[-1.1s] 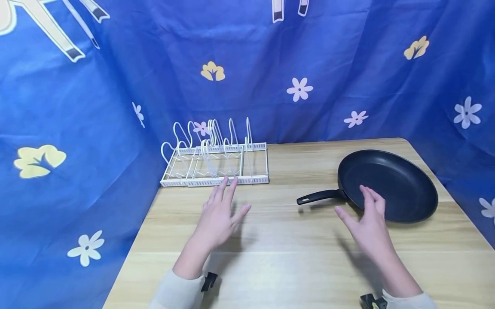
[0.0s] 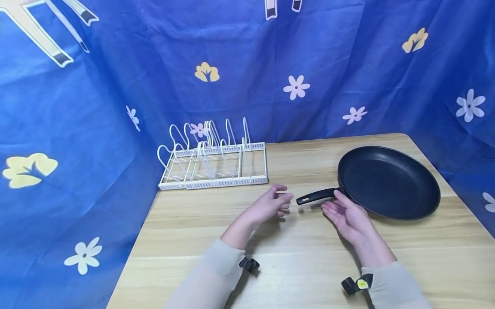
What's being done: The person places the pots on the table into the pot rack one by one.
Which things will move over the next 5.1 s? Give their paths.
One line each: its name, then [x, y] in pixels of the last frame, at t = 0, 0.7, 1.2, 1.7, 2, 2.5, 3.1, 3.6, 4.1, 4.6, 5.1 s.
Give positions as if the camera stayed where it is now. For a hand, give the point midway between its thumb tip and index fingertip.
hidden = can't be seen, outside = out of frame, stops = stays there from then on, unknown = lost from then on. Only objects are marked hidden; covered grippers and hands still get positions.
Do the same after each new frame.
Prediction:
black frying pan: [388, 183] [389, 182] [387, 181] [385, 176] [385, 173] [392, 167] [372, 154] [339, 141] [303, 132] [270, 121] [241, 107]
left hand: [278, 193] [297, 202] [300, 208] [304, 218] [306, 221] [307, 227] [305, 232] [296, 241] [286, 247] [270, 247] [250, 241]
right hand: [322, 195] [319, 190] [317, 189] [317, 195] [317, 197] [316, 200] [309, 199] [293, 201] [273, 207] [250, 207] [228, 199]

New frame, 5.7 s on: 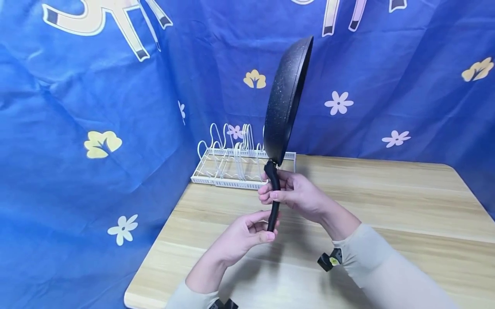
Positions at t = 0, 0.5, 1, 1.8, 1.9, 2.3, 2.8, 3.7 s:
black frying pan: [285, 103] [268, 107] [270, 119] [270, 139] [269, 140] stops
right hand: [252, 188] [249, 186] [251, 190] [255, 197] [255, 197] [254, 198] [254, 198] [261, 198]

